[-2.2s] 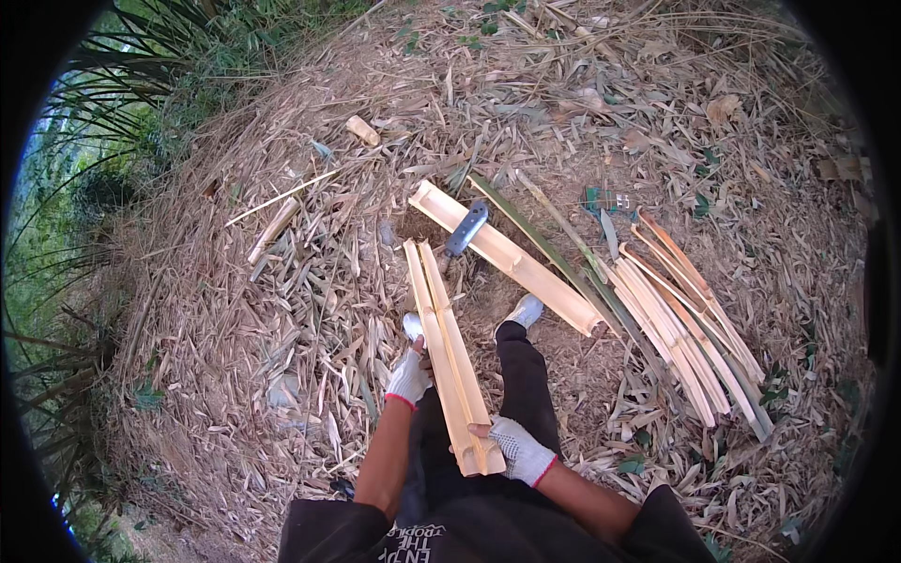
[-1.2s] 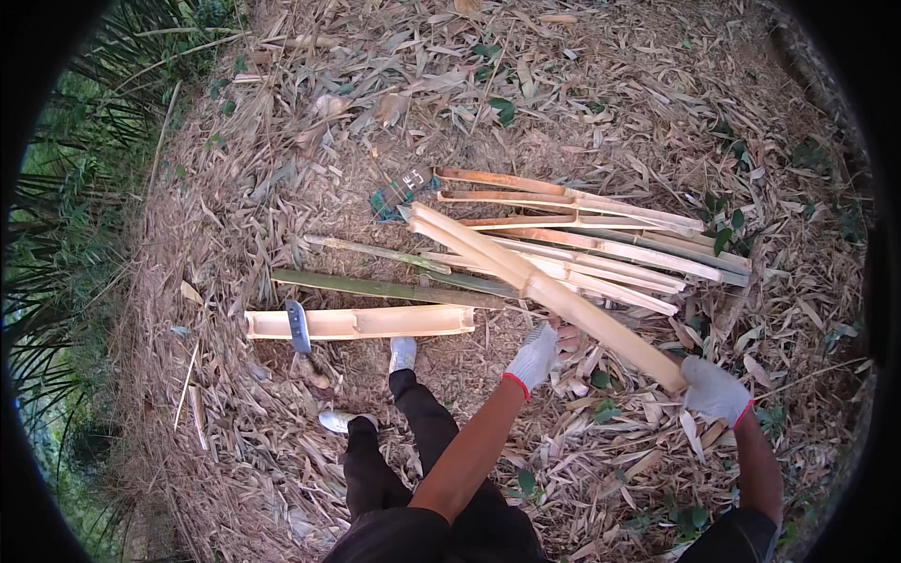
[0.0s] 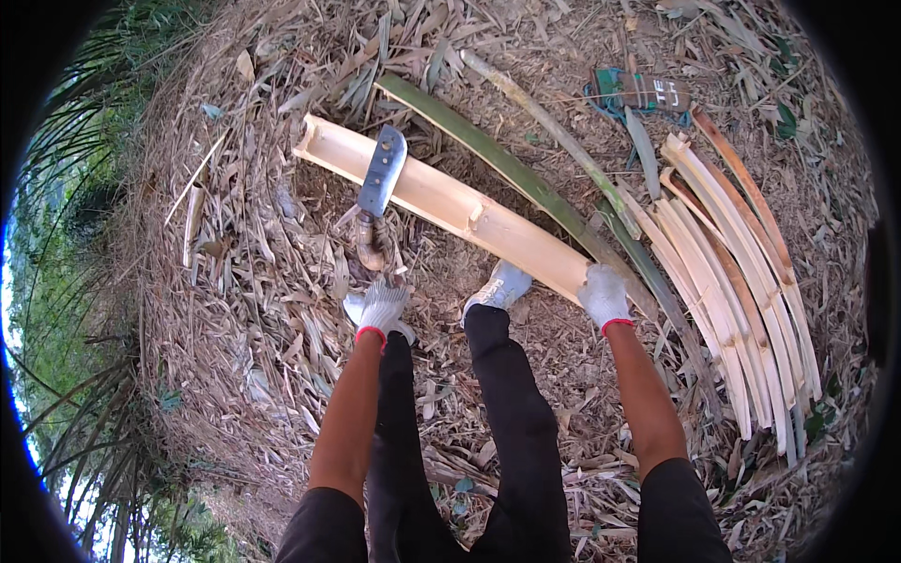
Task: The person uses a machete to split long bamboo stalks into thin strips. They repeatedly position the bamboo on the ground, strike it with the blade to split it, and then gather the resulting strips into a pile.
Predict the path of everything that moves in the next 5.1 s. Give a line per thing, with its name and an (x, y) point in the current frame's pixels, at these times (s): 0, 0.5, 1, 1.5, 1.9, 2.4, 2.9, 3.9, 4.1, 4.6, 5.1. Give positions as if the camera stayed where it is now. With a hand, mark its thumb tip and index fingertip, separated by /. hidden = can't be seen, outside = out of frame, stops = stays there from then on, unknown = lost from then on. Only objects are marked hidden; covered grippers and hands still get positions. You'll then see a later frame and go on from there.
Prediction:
machete with wooden handle: (377, 190) (373, 188) (367, 219) (271, 492) outside outside hidden hidden hidden hidden hidden
green-backed bamboo length: (524, 176) (503, 157) (542, 161) (525, 284) (363, 429) (302, 406) (238, 399) hidden hidden (144, 373) (145, 321)
left hand: (403, 292)/(398, 284) (371, 226)/(355, 216) (380, 255)/(372, 253) (297, 435)/(310, 428) (258, 516)/(271, 512) (177, 555)/(181, 551) outside unknown
right hand: (586, 284)/(594, 269) (604, 260)/(605, 228) (621, 241)/(630, 234) (616, 367)/(628, 350) (433, 534)/(478, 530) (246, 444)/(229, 440) (198, 463)/(186, 457) outside/(126, 560) unknown

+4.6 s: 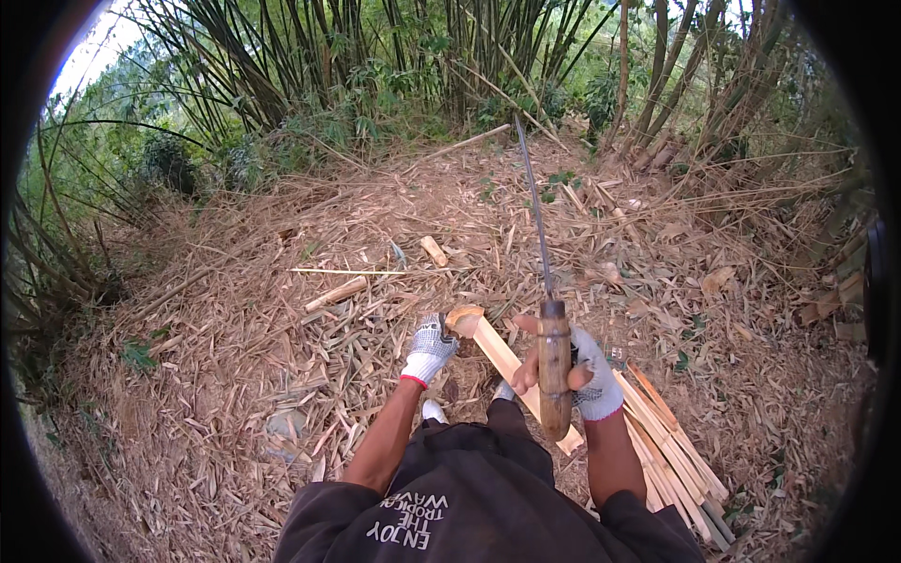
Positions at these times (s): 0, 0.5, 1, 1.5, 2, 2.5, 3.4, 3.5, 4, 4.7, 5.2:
machete with wooden handle: (548, 281) (570, 331) (515, 312) (490, 328) (487, 328) (491, 330) (506, 382) (508, 376) (499, 332) (485, 296) (461, 284)
green-backed bamboo length: (463, 321) (466, 310) (464, 322) (477, 341) (475, 339) (480, 340) (492, 375) (494, 371) (490, 343) (478, 315) (460, 295)
left hand: (449, 337)/(443, 322) (457, 319)/(450, 313) (454, 332)/(444, 326) (469, 354)/(457, 344) (467, 353)/(458, 343) (471, 351)/(466, 337) (490, 395)/(480, 375) (489, 392)/(481, 372) (485, 355)/(478, 342) (464, 334)/(452, 312) (509, 353)/(485, 337)
right hand: (558, 385)/(515, 334) (563, 389)/(555, 359) (524, 365)/(533, 349) (503, 375)/(513, 368) (501, 376)/(512, 369) (500, 376)/(512, 377) (527, 421)/(535, 413) (527, 416)/(536, 407) (516, 376)/(527, 371) (495, 338)/(510, 344) (467, 316)/(479, 328)

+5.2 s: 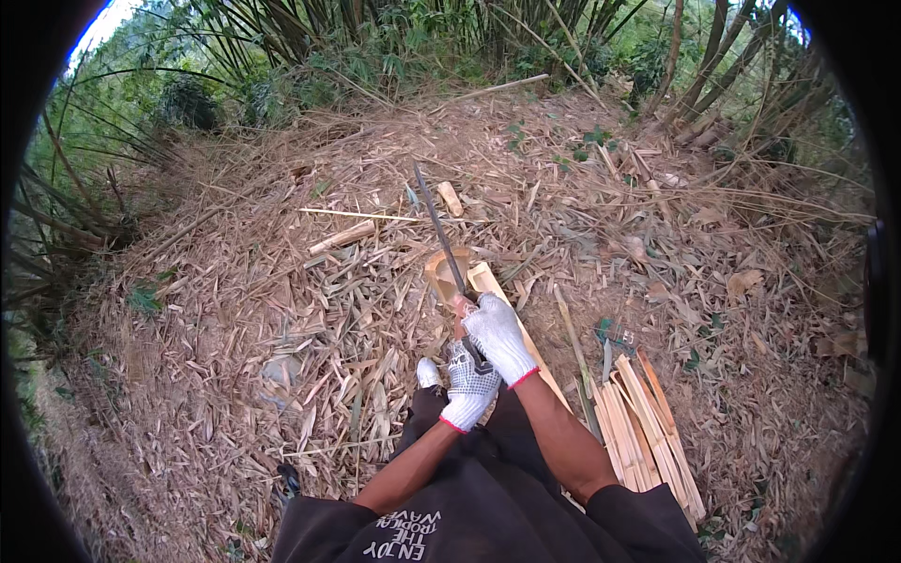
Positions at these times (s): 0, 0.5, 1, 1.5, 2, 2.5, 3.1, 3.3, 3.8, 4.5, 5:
machete with wooden handle: (450, 260) (449, 279) (453, 287) (451, 283) (454, 278) (411, 294) (435, 274) (443, 267) (462, 289) (473, 277) (494, 271)
green-backed bamboo length: (446, 274) (467, 277) (461, 287) (462, 284) (460, 281) (474, 282) (424, 293) (462, 281) (461, 281) (463, 303) (474, 302)
wooden stick club: (573, 338) (573, 338) (573, 338) (573, 338) (573, 338) (573, 338) (566, 326) (571, 328) (622, 253) (589, 91) (499, 193)
left hand: (497, 349)/(473, 325) (497, 348)/(475, 340) (487, 355)/(470, 347) (473, 363)/(459, 352) (480, 356)/(466, 348) (464, 345)/(438, 332) (460, 335)/(444, 324) (479, 338)/(445, 321) (496, 346)/(474, 343) (508, 340)/(482, 331) (525, 334)/(503, 328)
right hand: (450, 302)/(466, 315) (496, 290)/(499, 264) (481, 285)/(475, 269) (479, 281)/(473, 260) (485, 277)/(481, 252) (555, 373)/(557, 375) (577, 366)/(582, 365) (584, 358)/(588, 359) (610, 349)/(618, 348) (608, 297)/(611, 266) (608, 298)/(616, 275)

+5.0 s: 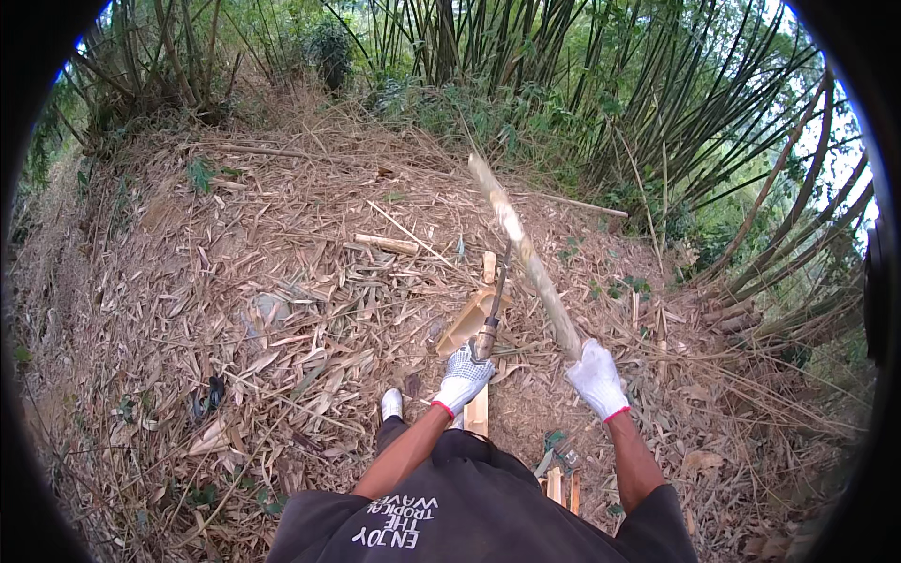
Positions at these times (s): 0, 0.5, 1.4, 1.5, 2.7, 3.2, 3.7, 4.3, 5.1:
machete with wooden handle: (496, 307) (489, 302) (455, 300) (457, 301) (450, 317) (449, 322) (456, 316) (448, 311) (441, 331)
green-backed bamboo length: (469, 321) (470, 315) (454, 303) (455, 304) (458, 301) (462, 293) (471, 283) (464, 274) (462, 281)
wooden stick club: (529, 260) (524, 289) (676, 215) (711, 223) (492, 235) (475, 288) (534, 238) (597, 264) (483, 312)
left hand: (492, 364)/(479, 354) (485, 353)/(468, 343) (454, 352)/(441, 344) (454, 351)/(441, 344) (441, 356)/(431, 350) (442, 353)/(436, 350) (442, 352)/(436, 348) (443, 342)/(437, 340) (443, 350)/(436, 350)
right hand: (568, 365)/(583, 352) (566, 380)/(579, 370) (597, 286)/(611, 273) (606, 276)/(620, 263) (521, 319)/(531, 310) (507, 337)/(516, 335) (526, 311)/(533, 306) (550, 276)/(554, 270) (509, 348)/(516, 345)

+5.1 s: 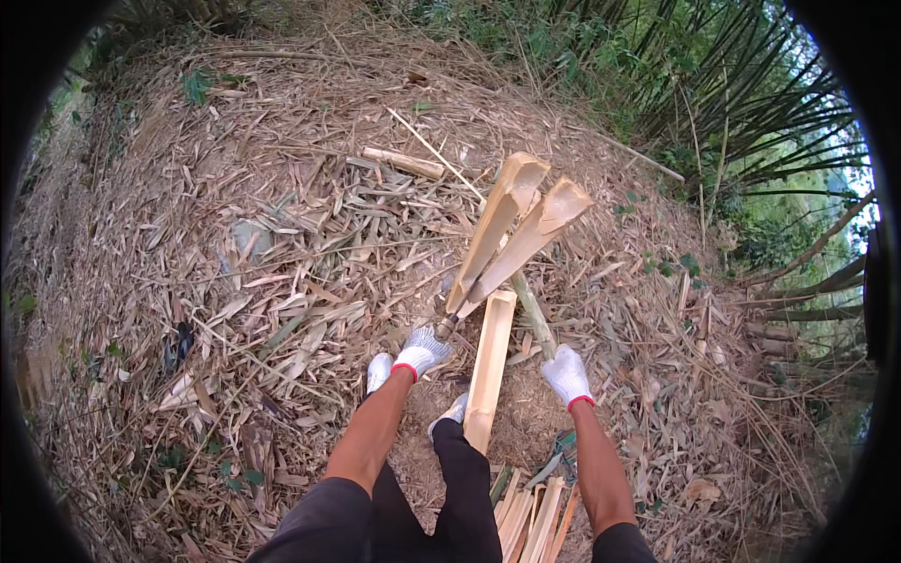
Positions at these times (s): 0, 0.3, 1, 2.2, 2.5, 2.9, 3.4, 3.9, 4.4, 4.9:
machete with wooden handle: (458, 310) (453, 307) (453, 323) stops
green-backed bamboo length: (503, 239) (499, 232) (503, 229) (485, 387) (488, 403) (474, 397) (371, 303) (372, 315) (484, 562) outside
narrow split bamboo strip: hidden hidden hidden hidden hidden (526, 408) (576, 403) (525, 400) (473, 445) outside
wooden stick club: (525, 296) (700, 232) (540, 401) (509, 432) stops
left hand: (456, 340)/(447, 334) (442, 343)/(434, 338) (447, 358)/(434, 352) (514, 492)/(537, 469) (500, 519)/(531, 490) (488, 523)/(517, 499) (286, 315)/(285, 298) (308, 338)/(304, 312) outside/(195, 562) outside
right hand: (552, 361)/(561, 356) (579, 307)/(587, 311) (526, 452)/(536, 455) (570, 460)/(578, 448) (569, 477)/(567, 471) (623, 475)/(622, 469) (674, 440)/(670, 437) (575, 484)/(581, 464) outside outside

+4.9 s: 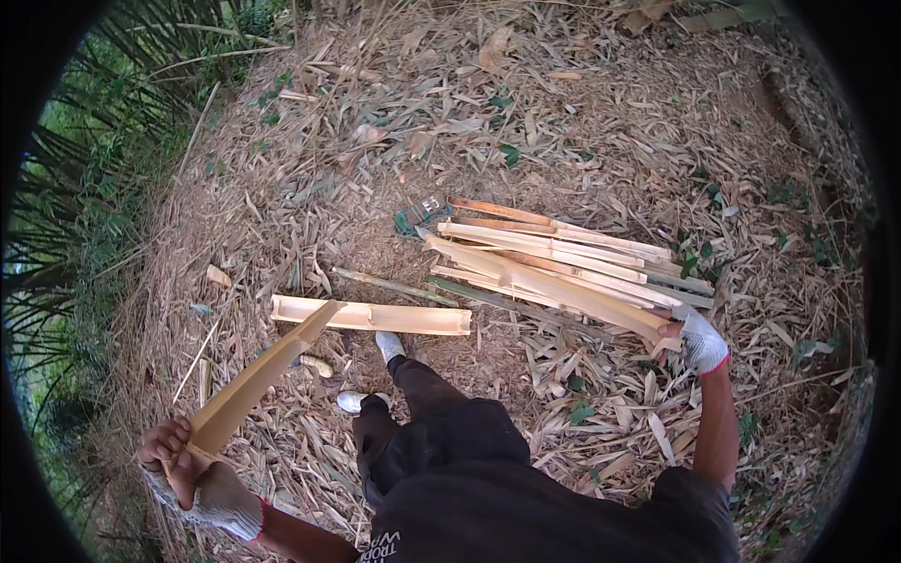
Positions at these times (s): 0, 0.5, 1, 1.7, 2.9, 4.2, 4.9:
machete with wooden handle: (303, 360) (303, 360) (303, 360) (303, 360) (303, 360) (272, 407) (265, 475)
green-backed bamboo length: (263, 373) (316, 324) (454, 312) (579, 324) (522, 306) stops
narrow split bamboo strip: (549, 286) (570, 286) (538, 268) stops
wide pale bamboo half: (372, 317) (372, 317) (372, 317) (372, 317) (372, 317) (334, 288) (269, 276)
left hand: (185, 455)/(163, 446) (206, 433)/(176, 412) (533, 344)/(546, 332) (451, 310)/(447, 276) (359, 433)/(359, 432) (303, 412)/(309, 412) (307, 477)/(311, 477)
right hand: (662, 326)/(649, 313) (700, 307)/(695, 305) (476, 359)/(496, 305) (633, 313)/(637, 322) (436, 340)/(441, 339) (354, 310)/(356, 304) (259, 331)/(257, 323)

